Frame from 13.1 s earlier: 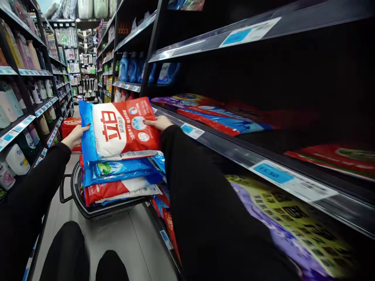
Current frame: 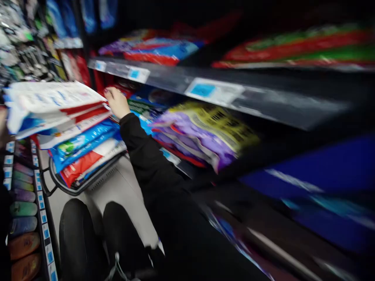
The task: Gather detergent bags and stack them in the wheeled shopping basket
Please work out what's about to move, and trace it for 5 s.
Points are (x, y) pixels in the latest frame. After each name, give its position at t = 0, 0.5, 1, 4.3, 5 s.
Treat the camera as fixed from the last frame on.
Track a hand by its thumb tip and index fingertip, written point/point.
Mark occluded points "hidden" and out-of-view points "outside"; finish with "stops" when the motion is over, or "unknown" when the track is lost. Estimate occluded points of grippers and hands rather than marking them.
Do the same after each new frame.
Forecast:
white-backed detergent bag: (53, 101) hidden hidden hidden (84, 122)
white-backed detergent bag with barcode: hidden (193, 276) outside (133, 230) (131, 220)
right hand: (103, 95)/(102, 93) outside outside outside outside

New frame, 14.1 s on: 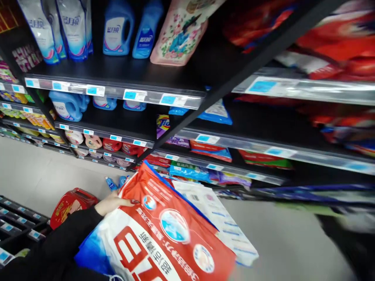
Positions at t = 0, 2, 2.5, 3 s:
pair of red and white Liby detergent bags: (158, 238) (100, 169) (86, 179) (74, 189)

